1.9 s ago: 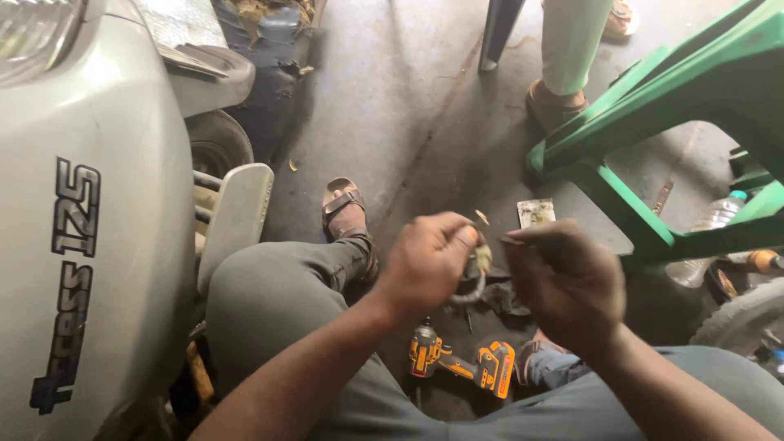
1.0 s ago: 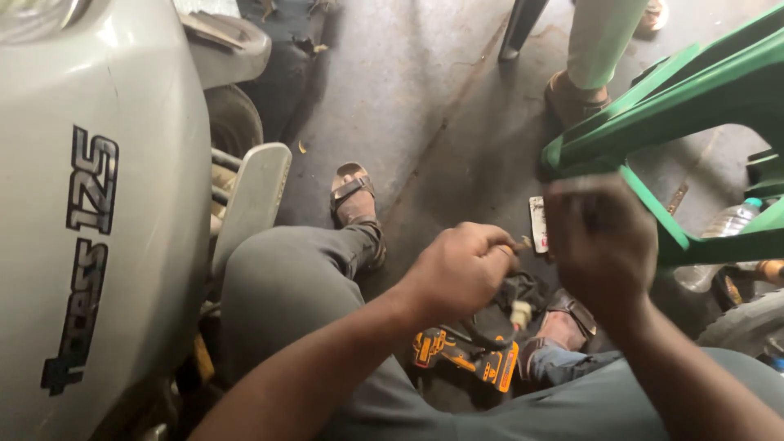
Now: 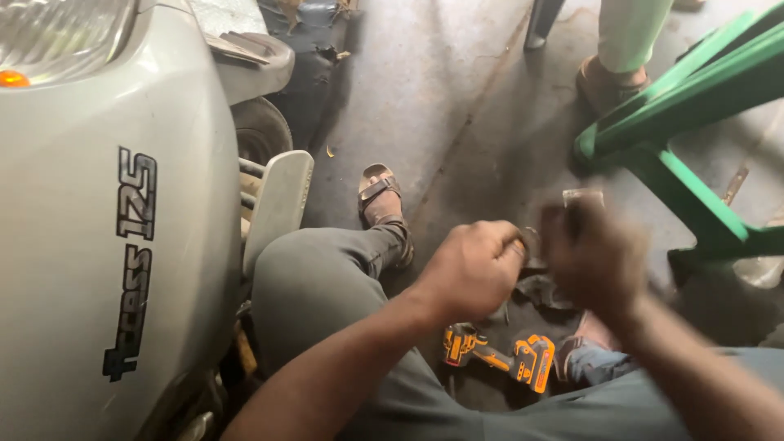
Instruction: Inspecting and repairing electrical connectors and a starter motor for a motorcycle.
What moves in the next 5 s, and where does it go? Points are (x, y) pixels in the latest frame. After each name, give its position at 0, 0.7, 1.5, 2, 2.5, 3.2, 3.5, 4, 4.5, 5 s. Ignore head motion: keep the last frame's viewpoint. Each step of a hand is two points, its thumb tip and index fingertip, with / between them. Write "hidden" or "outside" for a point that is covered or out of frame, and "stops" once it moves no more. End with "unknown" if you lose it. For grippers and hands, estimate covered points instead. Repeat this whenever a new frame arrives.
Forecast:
black wire harness with cream connector and metal terminals: (522, 247) (530, 313) (476, 225) (471, 228) (493, 228) (570, 279) (556, 265) (558, 291) (524, 365) (520, 391)
small folded piece of reddish sandpaper: hidden hidden (566, 169) (571, 182) (577, 196) (624, 219) (616, 202) (579, 216) (595, 230) (546, 218)
left hand: (520, 244)/(516, 253) (527, 246)/(529, 246) (533, 259)/(520, 257) (525, 259)/(513, 260) (535, 263)/(526, 262) (530, 244)/(535, 240) (538, 245)/(543, 228) (541, 249)/(558, 235) (521, 214)/(531, 219) (535, 233)/(547, 251)
right hand: (553, 209)/(568, 209) (588, 158)/(596, 163) (561, 167)/(574, 171) (551, 211)/(558, 205) (574, 204)/(578, 205) (624, 193)/(623, 191) (613, 210)/(606, 201) (575, 225)/(569, 221) (593, 210)/(593, 203) (551, 220)/(567, 215)

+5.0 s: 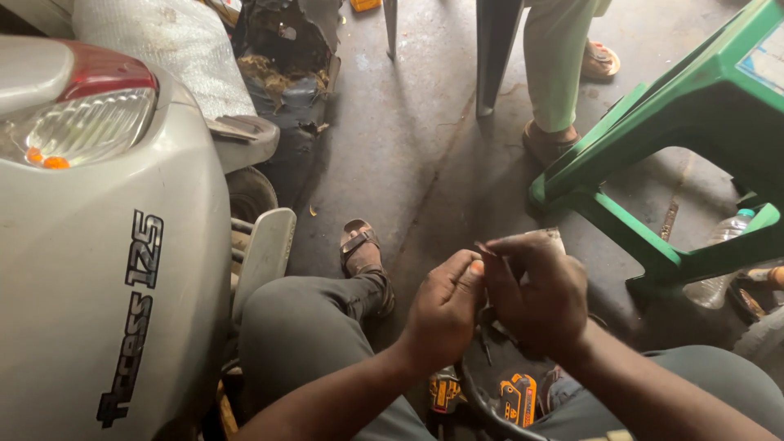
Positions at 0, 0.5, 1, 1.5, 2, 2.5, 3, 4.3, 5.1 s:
black wire harness with cream connector and metal terminals: (483, 412) (485, 405) (483, 394) (473, 395) (462, 392) (481, 280) (483, 278) (488, 330) (462, 282)
small folded piece of reddish sandpaper: (485, 251) (485, 255) (485, 259) (484, 262) (506, 250) (526, 239) (543, 270) (531, 246) (506, 290)
left hand: (480, 264)/(494, 280) (472, 261)/(481, 286) (473, 262)/(479, 288) (468, 256)/(474, 285) (466, 259)/(471, 288) (473, 271)/(481, 294) (481, 271)/(481, 288) (454, 263)/(460, 265) (480, 283)/(477, 274)
right hand: (489, 252)/(501, 246) (527, 215)/(534, 216) (509, 230)/(516, 230) (488, 271)/(497, 262) (500, 268)/(508, 260) (525, 247)/(530, 239) (538, 257)/(547, 249) (547, 259)/(523, 234) (501, 291)/(508, 281)

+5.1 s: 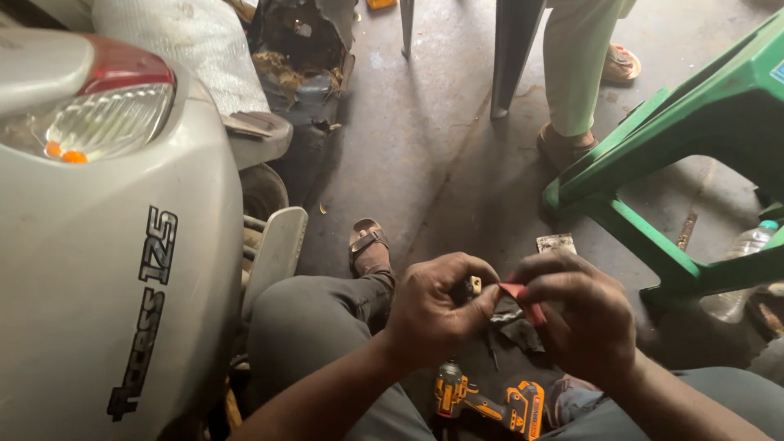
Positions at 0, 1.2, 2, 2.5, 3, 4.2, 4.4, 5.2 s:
black wire harness with cream connector and metal terminals: (475, 288) (475, 288) (493, 308) (495, 316) (504, 336) (689, 305) (739, 325) outside
small folded piece of reddish sandpaper: (522, 299) (506, 281) (521, 270) (524, 253) hidden (576, 297) (602, 299) (604, 306)
left hand: (495, 290)/(491, 279) (508, 296)/(497, 286) (482, 294)/(489, 256) (467, 269)/(469, 251) (465, 264)/(480, 256) (469, 280)/(486, 277) (499, 276)/(513, 266) (551, 298)/(564, 281)
right hand: (516, 299)/(525, 289) (502, 299)/(498, 278) (531, 276)/(531, 277) (536, 261)/(541, 241) (525, 270)/(519, 257) (550, 310)/(559, 291) (576, 310)/(586, 290) (572, 309)/(603, 288)

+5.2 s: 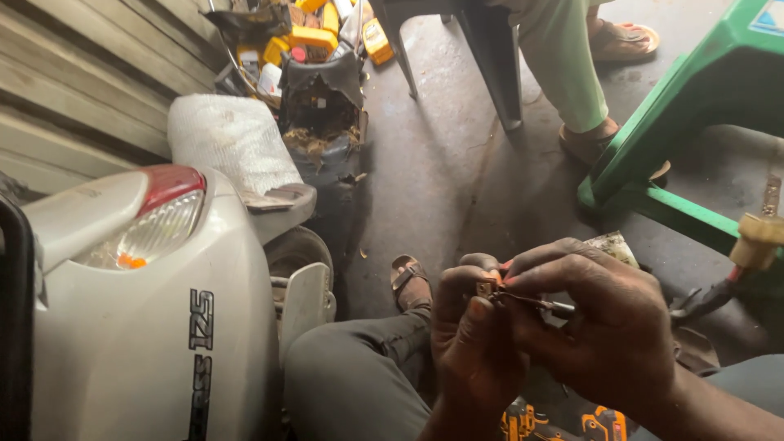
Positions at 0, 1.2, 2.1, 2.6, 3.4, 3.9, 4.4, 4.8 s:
black wire harness with cream connector and metal terminals: (701, 301) (648, 298) (651, 308) (659, 320) (512, 320) (662, 290) (684, 322) (683, 319)
small folded piece of reddish sandpaper: (527, 300) (515, 315) (515, 316) (511, 313) (532, 279) (528, 271) (536, 285) (537, 296)
left hand: (472, 301)/(485, 283) (476, 306)/(486, 282) (476, 306)/(491, 278) (479, 301)/(493, 279) (461, 287)/(473, 260) (476, 285)/(490, 265) (492, 292)/(502, 274) (490, 296)/(500, 277)
right hand: (503, 307)/(517, 283) (481, 305)/(503, 285) (486, 306)/(502, 285) (485, 301)/(500, 283) (508, 293)/(511, 272) (505, 284)/(510, 267) (512, 292)/(519, 278) (511, 295)/(521, 283)

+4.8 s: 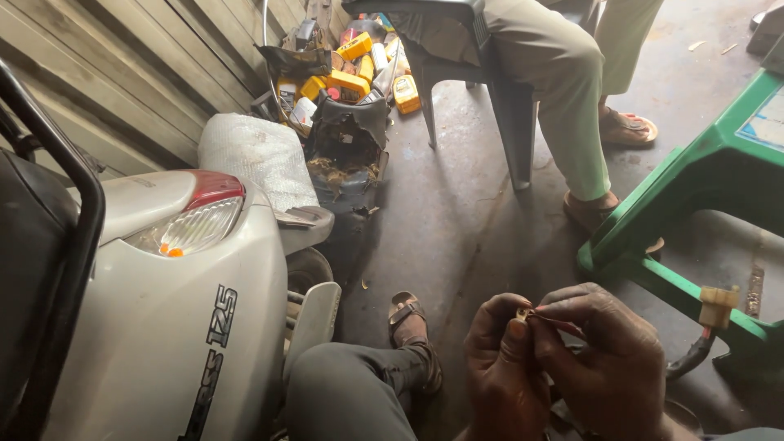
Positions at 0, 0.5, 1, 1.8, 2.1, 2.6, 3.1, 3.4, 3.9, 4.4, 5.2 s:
black wire harness with cream connector and metal terminals: (691, 358) (690, 360) (675, 347) (660, 343) (652, 336) (649, 324) (651, 326) (647, 328) (650, 327) (676, 333) (668, 346)
small folded piece of reddish sandpaper: (559, 325) (559, 326) (555, 326) (563, 312) (563, 317) (555, 325) (559, 310) (561, 309) (562, 313) (570, 306) (571, 313)

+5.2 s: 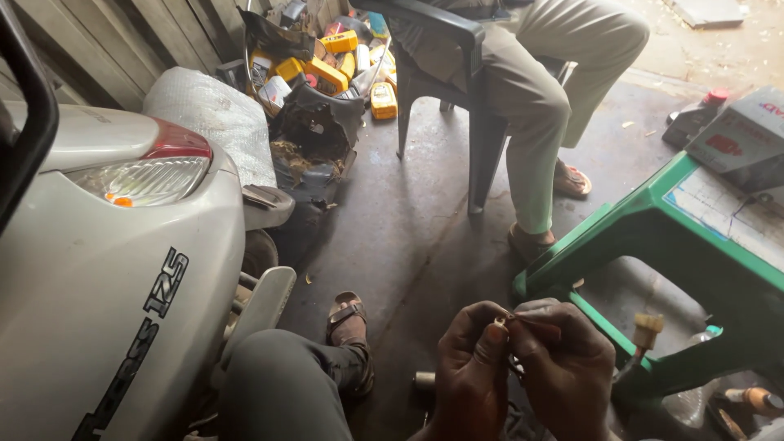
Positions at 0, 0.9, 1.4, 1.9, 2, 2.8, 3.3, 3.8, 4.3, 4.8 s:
black wire harness with cream connector and metal terminals: (630, 365) (623, 358) (631, 372) (631, 368) (632, 364) (535, 363) (640, 360) (629, 334) (632, 343) (632, 342)
small folded piece of reddish sandpaper: (539, 328) (540, 328) (528, 332) (531, 328) (525, 340) (561, 313) (537, 327) stops
right hand: (518, 327)/(523, 321) (516, 328)/(522, 320) (511, 338)/(514, 328) (511, 336)/(514, 325) (510, 337)/(513, 327) (541, 318)/(540, 312) (516, 328)/(523, 316) (515, 328)/(527, 319) stops

